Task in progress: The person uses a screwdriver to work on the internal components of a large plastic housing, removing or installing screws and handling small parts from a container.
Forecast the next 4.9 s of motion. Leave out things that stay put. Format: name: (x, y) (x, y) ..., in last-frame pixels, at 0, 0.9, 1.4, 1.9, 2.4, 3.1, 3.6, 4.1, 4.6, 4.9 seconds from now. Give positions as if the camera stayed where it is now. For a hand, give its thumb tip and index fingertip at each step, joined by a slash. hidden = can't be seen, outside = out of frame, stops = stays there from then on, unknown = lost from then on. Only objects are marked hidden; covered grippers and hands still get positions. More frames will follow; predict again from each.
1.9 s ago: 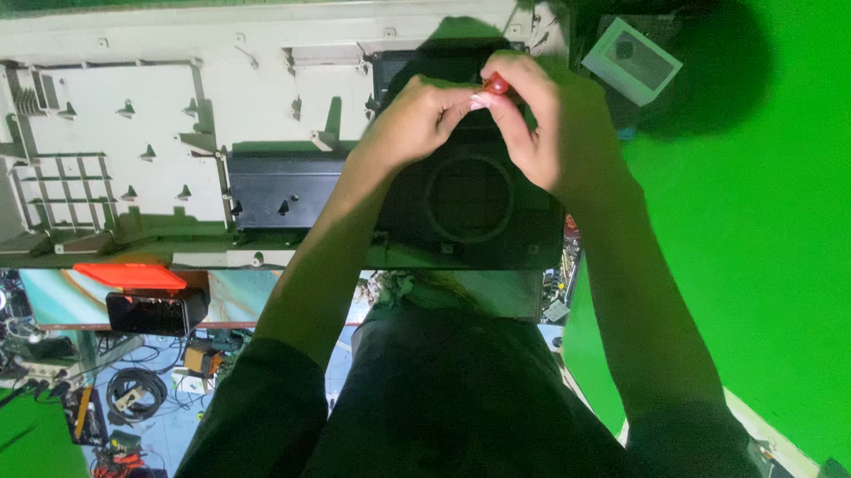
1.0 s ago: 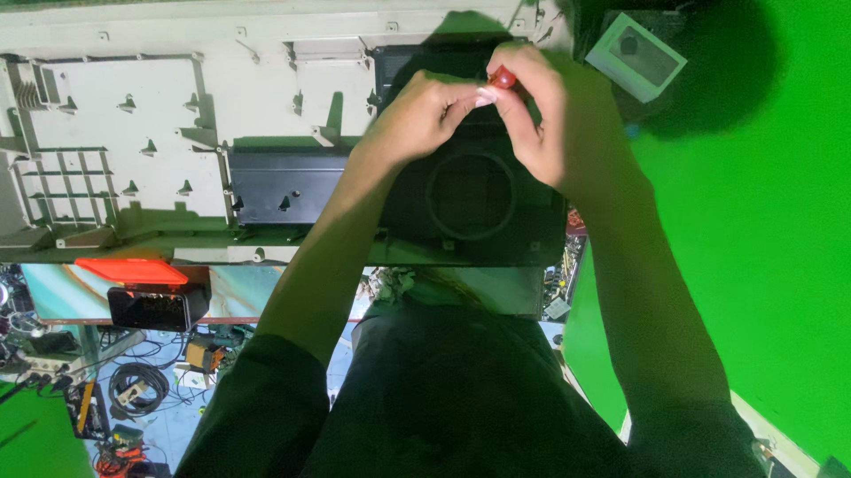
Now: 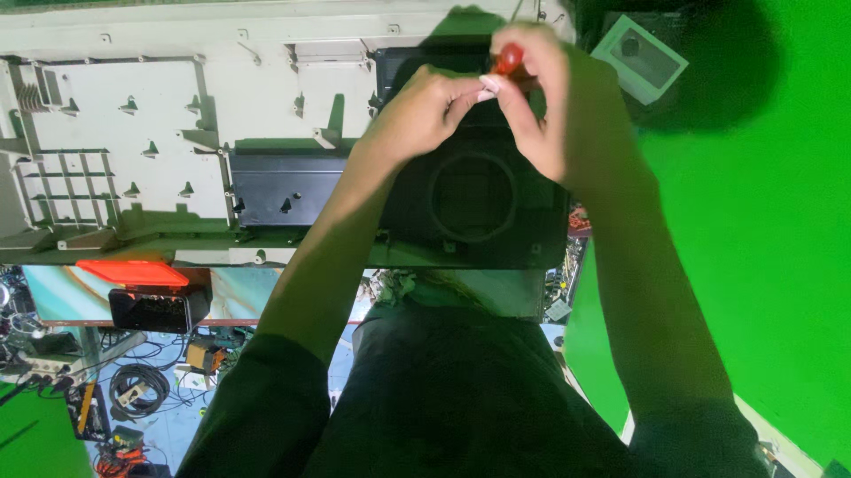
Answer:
orange-handled screwdriver: (505, 64) (515, 58) (516, 67) (532, 66) (512, 45) (526, 44) (529, 58) (521, 57) (521, 62) (523, 66)
left hand: (477, 96)/(494, 87) (481, 92)/(495, 86) (499, 92)/(508, 76) (492, 86)/(503, 84) (486, 76)/(501, 77) (507, 69)/(498, 63) (502, 84)/(503, 84) (509, 73)/(513, 75) (501, 81)/(508, 79) (496, 88)/(507, 85)
right hand: (500, 83)/(503, 42) (513, 69)/(518, 17) (523, 74)/(518, 53) (535, 73)/(542, 59) (535, 64)/(527, 25) (551, 40)/(542, 27) (541, 55)/(555, 37) (531, 54)/(553, 40) (530, 57)/(550, 41) (516, 52)/(548, 64)

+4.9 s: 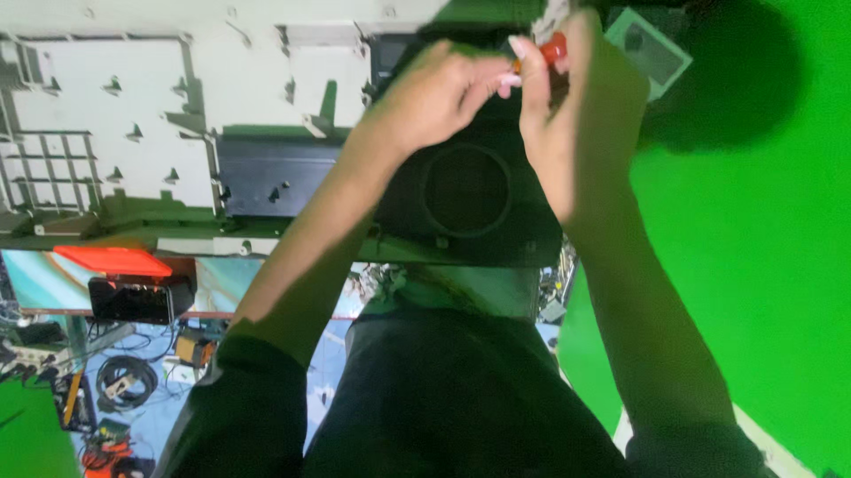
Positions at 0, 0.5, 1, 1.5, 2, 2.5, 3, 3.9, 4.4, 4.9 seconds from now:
orange-handled screwdriver: (528, 61) (527, 52) (556, 96) (535, 168) (499, 190) (479, 205) (404, 278) (515, 300) (577, 219) (580, 172)
left hand: (499, 84)/(511, 81) (501, 70)/(516, 57) (478, 123)/(501, 110) (455, 171)/(445, 162) (352, 199)/(362, 178) (314, 204)/(331, 182) (248, 266)/(268, 263) (386, 268)/(393, 267) (445, 197)/(453, 190) (451, 153)/(454, 144)
right hand: (521, 47)/(553, 59) (522, 50)/(540, 38) (594, 92)/(618, 79) (606, 147)/(581, 154) (602, 164)/(580, 173) (598, 201)/(578, 189) (483, 279)/(475, 272) (526, 289)/(503, 286) (583, 208)/(560, 206) (585, 167)/(574, 162)

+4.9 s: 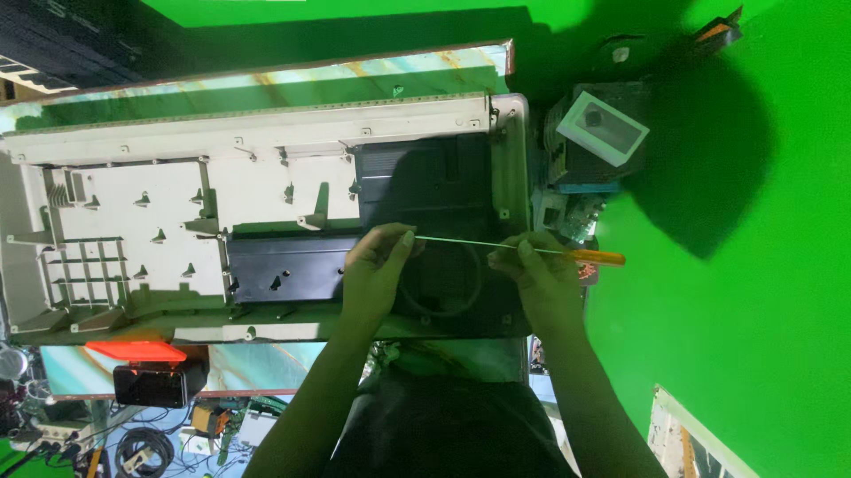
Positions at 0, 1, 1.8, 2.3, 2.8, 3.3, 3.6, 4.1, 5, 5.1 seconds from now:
orange-handled screwdriver: (521, 248) (513, 227) (507, 216) (513, 218) (533, 297) (546, 334) (549, 337) (556, 318) (554, 295) (556, 301)
left hand: (408, 239)/(411, 230) (413, 214)/(416, 207) (422, 192)/(420, 177) (420, 200)/(418, 186) (380, 263)/(378, 249) (367, 309)/(368, 293) (393, 308)/(391, 288) (443, 302)/(431, 288) (451, 319)/(433, 313) (449, 319)/(435, 305)
right hand: (526, 243)/(516, 239) (498, 216)/(498, 209) (493, 204)/(498, 192) (505, 212)/(503, 201) (518, 290)/(512, 280) (533, 322)/(530, 311) (533, 326)/(533, 316) (532, 304)/(535, 297) (532, 280)/(532, 274) (530, 284)/(526, 278)

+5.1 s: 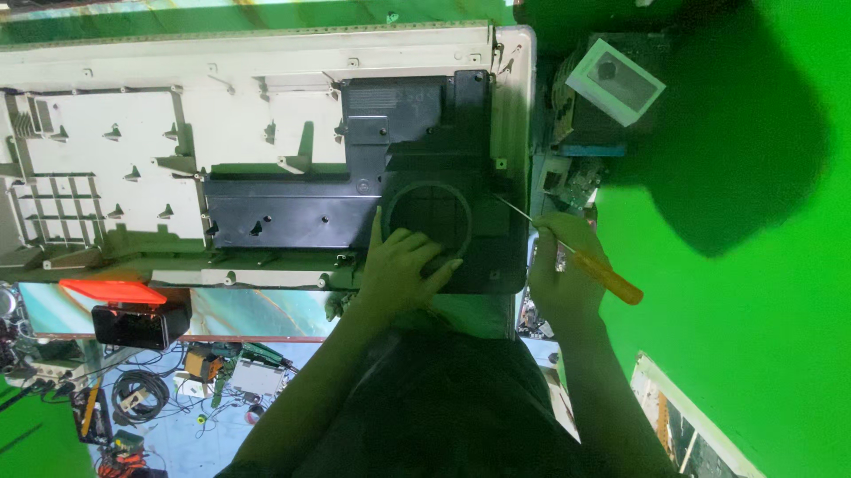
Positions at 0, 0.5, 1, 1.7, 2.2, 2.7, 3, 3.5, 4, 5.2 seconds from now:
orange-handled screwdriver: (569, 248) (547, 266) (557, 281) (565, 273) (569, 270) (576, 272) (578, 268) (577, 258) (574, 258) (568, 276)
left hand: (454, 266)/(439, 253) (398, 244)/(369, 208) (402, 237)/(391, 205) (400, 234)/(393, 202) (393, 229)/(392, 199) (390, 208)/(390, 180) (389, 208)/(388, 184) (412, 233)/(397, 197) (416, 241)/(397, 199) (401, 218)/(376, 175)
right hand: (542, 230)/(539, 224) (524, 255)/(527, 246) (536, 267)/(533, 261) (544, 258)/(540, 258) (555, 252)/(543, 248) (564, 250)/(556, 243) (565, 251)/(563, 244) (564, 239)/(557, 230) (560, 238)/(550, 231) (557, 255)/(549, 246)

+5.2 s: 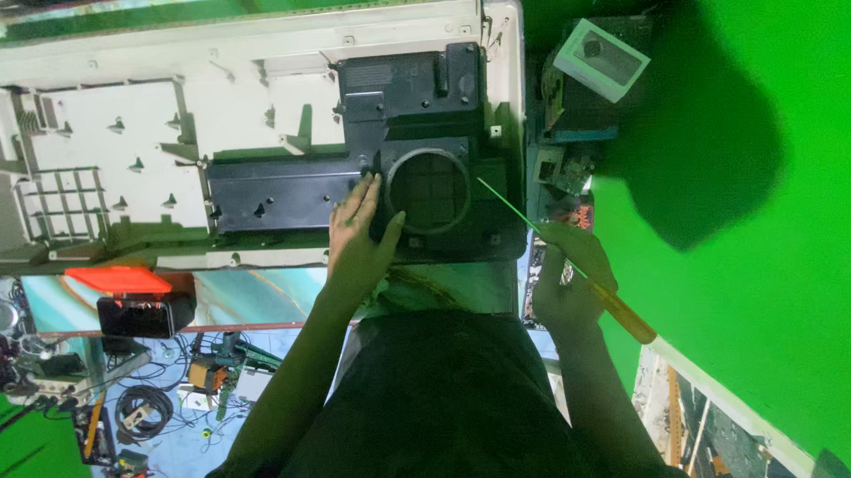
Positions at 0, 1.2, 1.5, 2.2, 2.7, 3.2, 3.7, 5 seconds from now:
orange-handled screwdriver: (565, 260) (302, 350) (227, 355) (102, 322) (79, 291) (120, 294) (172, 276) (164, 288)
left hand: (399, 216)/(373, 176) (205, 388)/(207, 377) (132, 400)/(133, 388) (14, 382)/(30, 372) outside (34, 302)/(45, 298) (45, 296)/(50, 283) (148, 280)/(151, 280)
right hand: (553, 241)/(545, 232) (325, 340)/(322, 320) (250, 339)/(251, 332) (133, 296)/(131, 294) (100, 283)/(107, 277) (100, 290)/(107, 293) (142, 283)/(147, 283) (132, 291)/(138, 286)

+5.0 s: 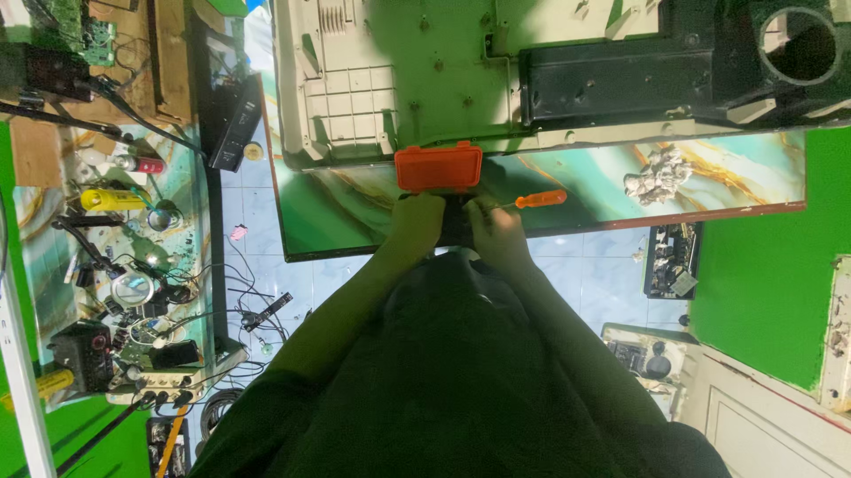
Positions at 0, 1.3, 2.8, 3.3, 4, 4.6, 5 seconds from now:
orange-handled screwdriver: (508, 206) (506, 211) (585, 218) (684, 176) (654, 158) (644, 162) (636, 165)
left hand: (438, 212)/(436, 213) (429, 212)/(425, 202) (478, 192)/(479, 181) (525, 150)/(529, 139) (539, 148)/(537, 141) stops
right hand: (470, 211)/(471, 207) (465, 213)/(466, 212) (540, 207)/(534, 203) (623, 171)/(620, 164) (606, 149)/(601, 145) (598, 152)/(594, 146) (587, 154)/(580, 150)

